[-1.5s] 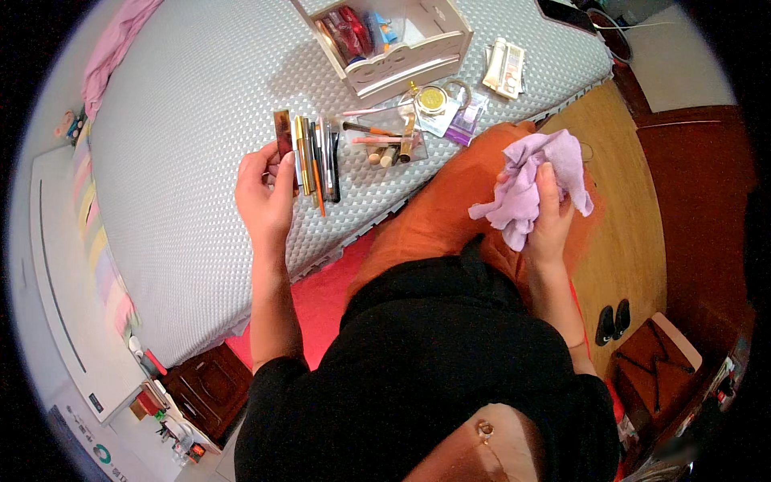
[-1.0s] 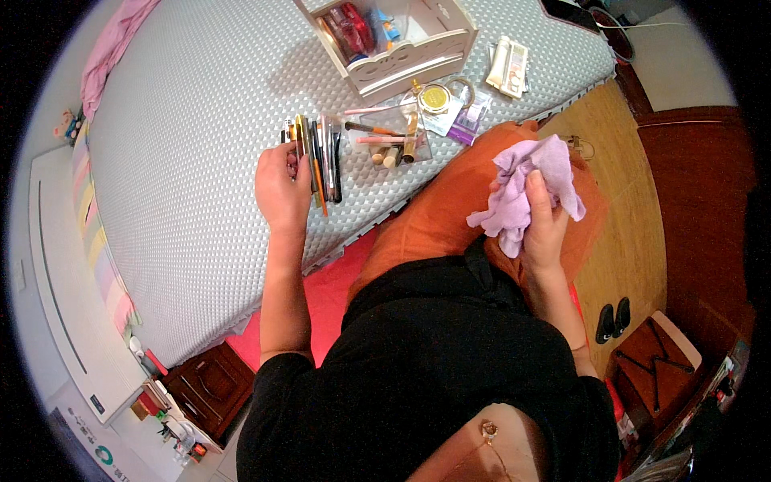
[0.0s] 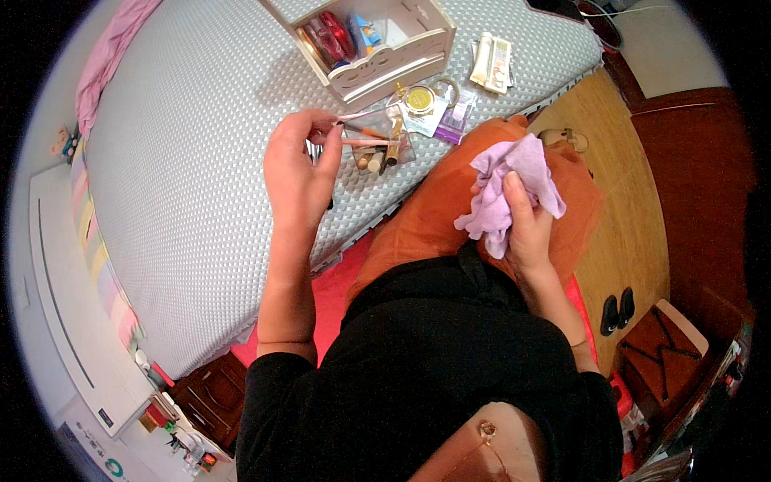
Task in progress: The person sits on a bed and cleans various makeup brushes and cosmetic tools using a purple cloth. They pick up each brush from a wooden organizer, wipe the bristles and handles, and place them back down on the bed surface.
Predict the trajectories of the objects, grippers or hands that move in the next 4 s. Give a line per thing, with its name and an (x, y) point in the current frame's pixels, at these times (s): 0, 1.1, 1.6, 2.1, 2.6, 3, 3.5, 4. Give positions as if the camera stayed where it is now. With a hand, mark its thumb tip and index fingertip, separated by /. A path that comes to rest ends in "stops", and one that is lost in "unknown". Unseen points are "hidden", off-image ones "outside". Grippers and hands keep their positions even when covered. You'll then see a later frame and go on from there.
purple cloth: (508, 190) (467, 198) (462, 216) (461, 214) (480, 210) (493, 180) (556, 160) (454, 228)
orange-handled makeup brush: (360, 129) hidden (427, 170) (427, 169) (441, 146) (459, 166) (478, 191) (380, 132)
left hand: (337, 134)/(328, 121) (440, 171)/(440, 155) (418, 146)/(408, 138) (417, 145)/(406, 135) (449, 164)/(450, 161) (466, 196)/(466, 186) (467, 205)/(468, 199) (383, 148)/(383, 137)
right hand: (508, 175)/(495, 165) (446, 206)/(449, 146) (451, 232)/(448, 192) (452, 224)/(450, 198) (465, 213)/(476, 175) (470, 191)/(486, 143) (561, 135)/(564, 122) (448, 237)/(448, 185)

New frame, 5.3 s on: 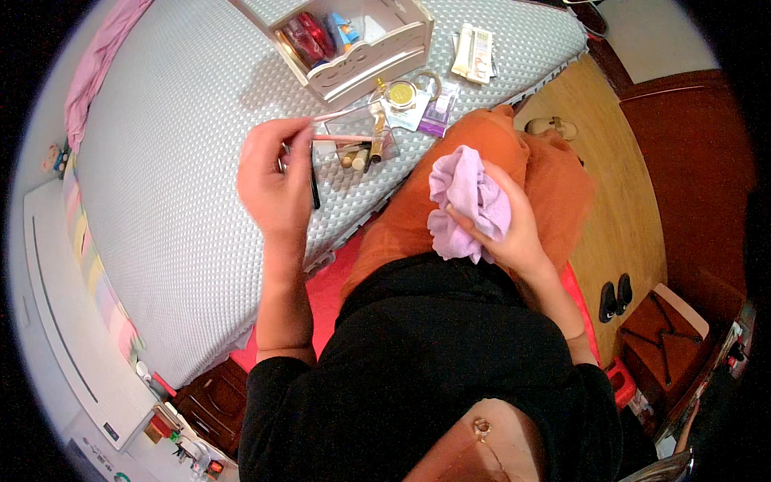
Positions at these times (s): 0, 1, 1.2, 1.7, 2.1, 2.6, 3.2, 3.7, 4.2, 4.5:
purple cloth: (467, 202) (478, 179) (473, 187) (487, 182) (519, 164) (488, 183) (573, 136) (509, 163) (501, 168) (534, 151)
slim pink makeup pencil: (341, 137) (492, 135) (501, 132) (516, 153) (505, 166) (512, 158) (481, 167) (486, 129) (507, 144) (494, 181)
left hand: (304, 133)/(301, 123) (444, 198)/(448, 180) (443, 197)/(447, 184) (436, 205)/(439, 199) (444, 211)/(448, 205) (439, 209)/(443, 202) (442, 220)/(450, 216) (446, 192)/(454, 181) (452, 209)/(456, 199) (455, 222)/(457, 217)
right hand: (451, 217)/(460, 164) (487, 203)/(483, 123) (454, 218)/(466, 150) (477, 186)/(478, 152) (510, 164)/(515, 134) (473, 189)/(480, 155) (573, 138)/(583, 114) (505, 232)/(519, 120) (465, 198)/(494, 136) (507, 168)/(536, 125)

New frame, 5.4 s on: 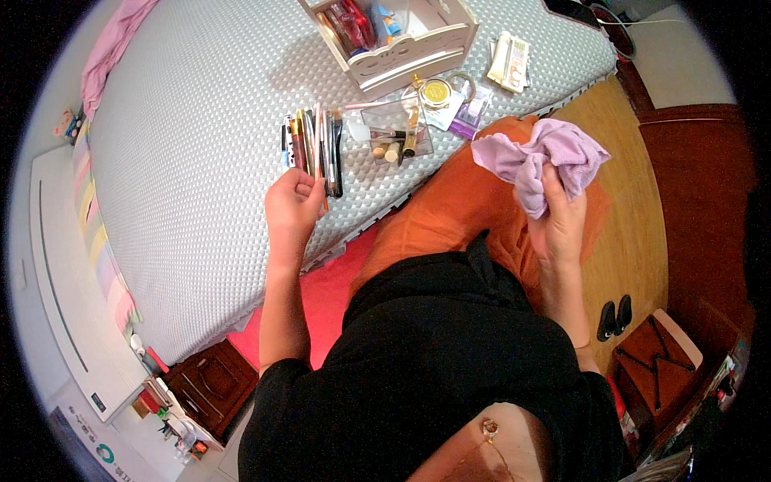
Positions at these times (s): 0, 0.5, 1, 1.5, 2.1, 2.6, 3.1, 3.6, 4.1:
purple cloth: (545, 159) (542, 160) (538, 165) (537, 158) (479, 200) (481, 199) (517, 175) (506, 162) (532, 151)
slim pink makeup pencil: (318, 145) (334, 142) stops
black-handled silicone mask brush: (381, 134) (381, 134) (378, 121) (424, 138) (452, 191) (456, 203) (494, 174) (475, 162) (497, 184)
left hand: (323, 182)/(316, 190) (337, 162)/(324, 166) (338, 123)/(333, 127) (331, 130)/(342, 134) (433, 136)/(433, 142) (461, 172)/(458, 172) (471, 209)/(473, 194) (462, 202)/(468, 183) (478, 219)/(484, 211)
right hand: (548, 165)/(548, 147) (546, 166)/(548, 144) (533, 176)/(542, 148) (524, 180)/(540, 142) (464, 241)/(471, 170) (461, 226)/(472, 175) (500, 186)/(514, 150) (474, 215)/(508, 144) (509, 167)/(535, 128)

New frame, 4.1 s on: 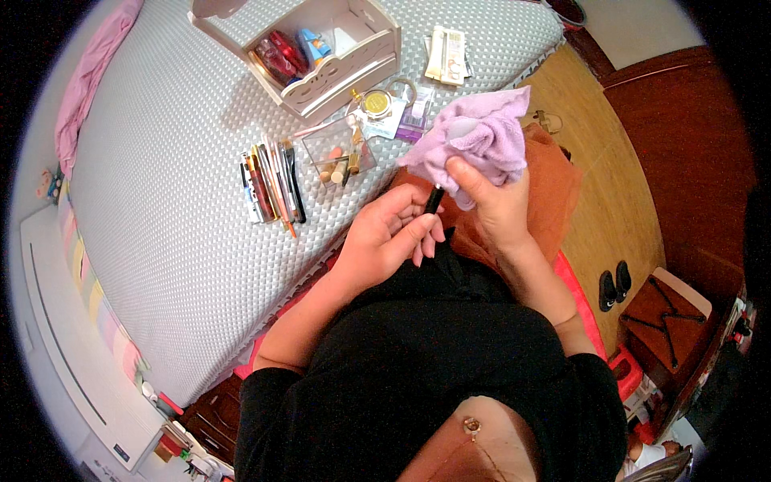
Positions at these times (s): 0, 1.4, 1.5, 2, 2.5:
purple cloth: (472, 142) (438, 178) (449, 161) (493, 139) (467, 156)
black-handled silicone mask brush: (442, 183) (426, 175) (430, 179) (269, 167) (265, 181)
left hand: (431, 221)/(436, 212) (418, 200)/(419, 194) (419, 201)/(424, 198) (282, 205)/(275, 201) (274, 200)/(260, 204)
right hand: (449, 164)/(473, 118) (440, 187)/(432, 147) (444, 181)/(441, 139) (476, 162)/(498, 121) (454, 179)/(469, 136)

